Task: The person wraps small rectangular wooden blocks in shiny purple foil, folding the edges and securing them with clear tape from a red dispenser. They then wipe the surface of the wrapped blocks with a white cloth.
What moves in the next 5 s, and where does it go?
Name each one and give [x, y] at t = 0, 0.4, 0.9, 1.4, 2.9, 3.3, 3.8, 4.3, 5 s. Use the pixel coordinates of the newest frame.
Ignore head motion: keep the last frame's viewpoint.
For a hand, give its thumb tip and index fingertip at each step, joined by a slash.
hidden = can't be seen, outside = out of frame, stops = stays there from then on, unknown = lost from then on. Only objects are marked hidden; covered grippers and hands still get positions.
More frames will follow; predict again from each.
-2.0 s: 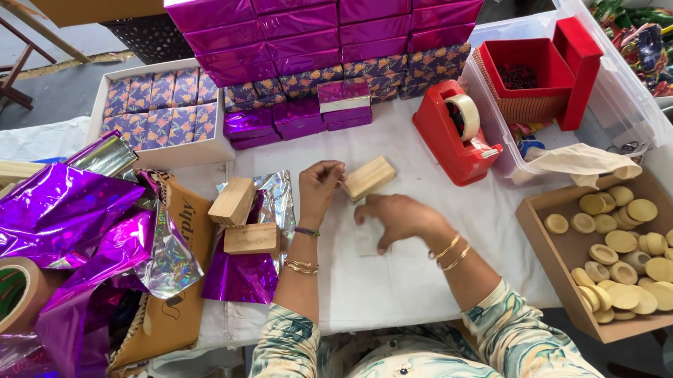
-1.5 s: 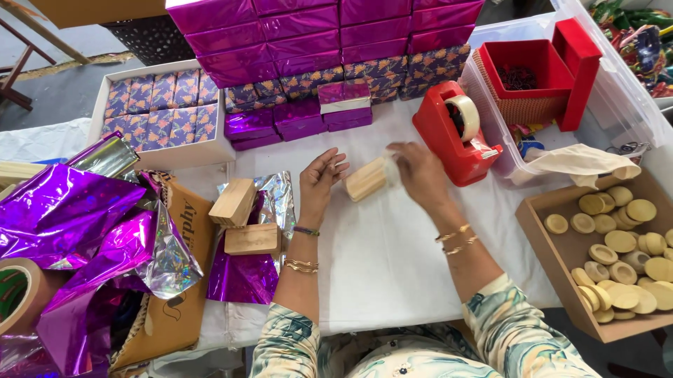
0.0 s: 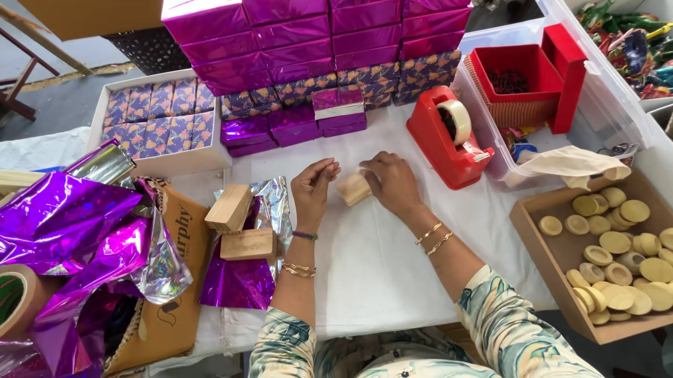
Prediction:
small white cloth: [367, 171] hidden hidden hidden hidden hidden hidden [387, 173] [371, 171]
left hand: [330, 168]/[332, 159] [332, 168]/[335, 161] [330, 168]/[332, 158] [341, 171]/[342, 163] [341, 169]/[342, 167] [344, 171]/[346, 154] [360, 207]/[369, 184] [352, 199]/[341, 174] [364, 192]/[349, 165]
right hand: [365, 178]/[359, 170] [358, 177]/[354, 166] [345, 193]/[340, 180] [366, 174]/[360, 160] [351, 184]/[348, 173] [349, 187]/[346, 174] [359, 178]/[355, 155] [389, 183]/[382, 155] [369, 174]/[363, 160]

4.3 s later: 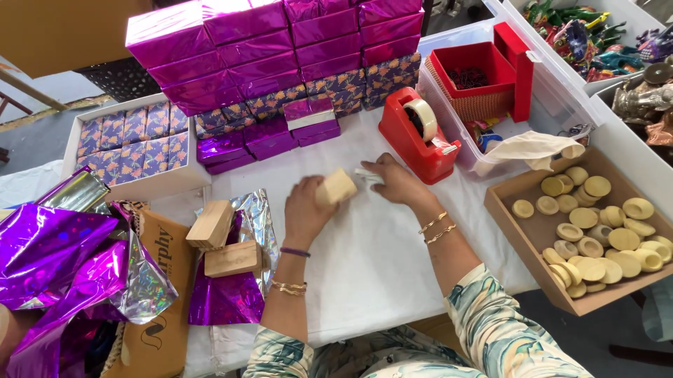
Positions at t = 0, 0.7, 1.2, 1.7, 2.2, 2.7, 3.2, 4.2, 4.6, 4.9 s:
bare wooden block: [336, 188] [337, 185] [345, 175] [335, 185] [342, 178] [336, 185] [344, 180] [341, 182] [337, 190] [340, 185]
small white cloth: [367, 176] [349, 175] [320, 187] [344, 164] [324, 189] [346, 163] [324, 189] [328, 185] [346, 177] [334, 185]
left hand: [336, 204]/[323, 181] [347, 196]/[330, 171] [337, 200]/[314, 158] [341, 200]/[311, 157] [342, 201]/[311, 157] [343, 199]/[313, 156] [336, 198]/[318, 156] stops
right hand: [371, 186]/[362, 160] [350, 179]/[343, 166] [332, 198]/[326, 184] [350, 180]/[343, 163] [342, 196]/[331, 180] [349, 176]/[347, 167] [331, 201]/[334, 196] [340, 190]/[336, 180] [340, 186]/[341, 181] [341, 188]/[337, 178]

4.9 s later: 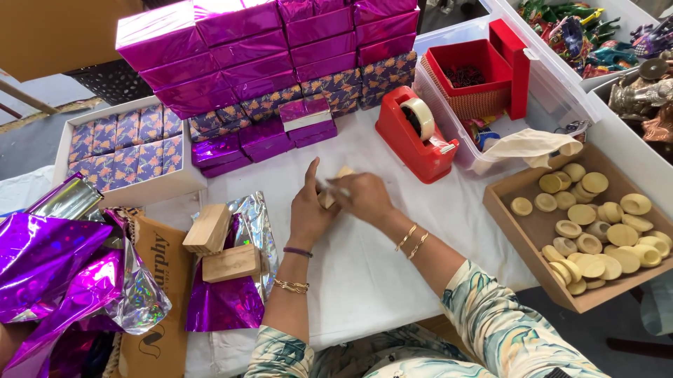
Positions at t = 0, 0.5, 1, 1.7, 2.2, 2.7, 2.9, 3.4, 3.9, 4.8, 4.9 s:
small white cloth: [328, 187] [344, 164] [327, 191] [315, 188] [335, 175] [321, 200] [329, 184] [322, 200] [337, 179] [336, 180] [351, 159]
left hand: [342, 200]/[314, 157] [342, 201]/[317, 159] [340, 204]/[316, 158] [330, 206]/[311, 166] [336, 206]/[306, 159] [329, 207]/[307, 160] [337, 208]/[308, 160] [324, 208]/[309, 160] [338, 206]/[306, 158] [338, 200]/[324, 177] [340, 195]/[323, 175]
right hand: [335, 189]/[331, 180] [345, 174]/[346, 166] [334, 192]/[332, 183] [329, 196]/[324, 189] [342, 181]/[334, 172] [333, 204]/[322, 195] [338, 189]/[327, 177] [333, 200]/[321, 189] [344, 182]/[335, 173] [341, 185]/[337, 177] [354, 167]/[352, 159]

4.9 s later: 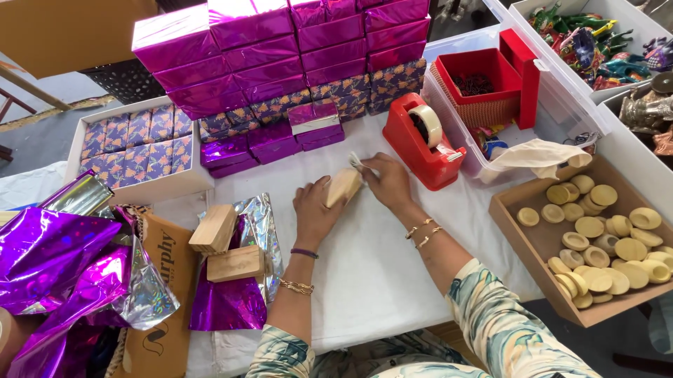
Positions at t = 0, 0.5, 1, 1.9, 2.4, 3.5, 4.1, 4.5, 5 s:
small white cloth: [357, 164] [327, 190] [346, 177] [319, 199] [341, 177] [352, 172] [341, 187] [347, 179] [330, 198]
left hand: [345, 199]/[329, 178] [346, 202]/[332, 186] [338, 202]/[331, 184] [339, 203]/[329, 185] [342, 205]/[328, 191] [347, 201]/[326, 169] [340, 208]/[318, 174] [342, 207]/[314, 165] [339, 210]/[322, 166]
right hand: [361, 171]/[359, 164] [344, 195]/[335, 185] [353, 181]/[348, 172] [337, 205]/[327, 196] [344, 185]/[341, 178] [354, 174]/[351, 166] [344, 196]/[335, 184] [341, 189]/[336, 178] [335, 200]/[331, 188]

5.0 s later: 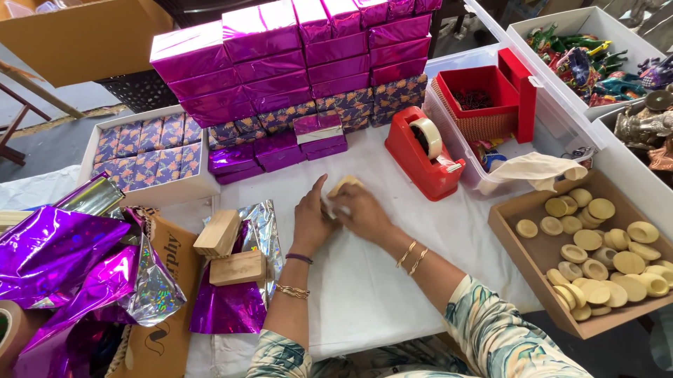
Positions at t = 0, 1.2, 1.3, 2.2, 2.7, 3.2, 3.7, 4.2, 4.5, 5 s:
bare wooden block: [342, 190] [347, 189] [336, 201] [338, 203] [346, 192] [348, 188] [334, 208] [341, 206] stops
small white cloth: [331, 206] [328, 207] [343, 195] [348, 181] [335, 191] [322, 201] [337, 192] [352, 184] [358, 195] [357, 192]
right hand: [337, 207]/[333, 196] [340, 205]/[333, 201] [341, 200]/[335, 196] [347, 194]/[345, 191] [338, 210]/[336, 207] [332, 211]/[327, 208] [343, 202]/[338, 196] [349, 194]/[346, 184] [348, 204]/[343, 194] [350, 192]/[349, 182]

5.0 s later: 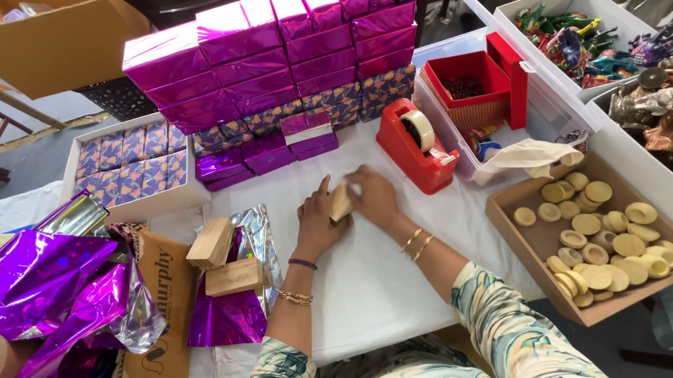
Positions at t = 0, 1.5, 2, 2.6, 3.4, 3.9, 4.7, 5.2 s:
bare wooden block: [341, 202] [341, 201] [339, 201] [336, 203] [334, 203] [329, 199] [334, 204] [328, 209]
small white cloth: [353, 189] [357, 181] [346, 187] [346, 194] [336, 195] [341, 191] [345, 185] [332, 194]
left hand: [348, 222]/[326, 176] [348, 217]/[332, 199] [347, 216]/[333, 197] [343, 219]/[330, 196] [342, 220]/[327, 200] [348, 216]/[314, 186] [343, 221]/[306, 173] [342, 221]/[302, 171]
right hand: [346, 190]/[345, 179] [348, 187]/[345, 178] [347, 185]/[345, 177] [340, 201]/[332, 190] [334, 201]/[327, 183] [348, 186]/[345, 169] [348, 196]/[337, 178] [341, 205]/[331, 182]

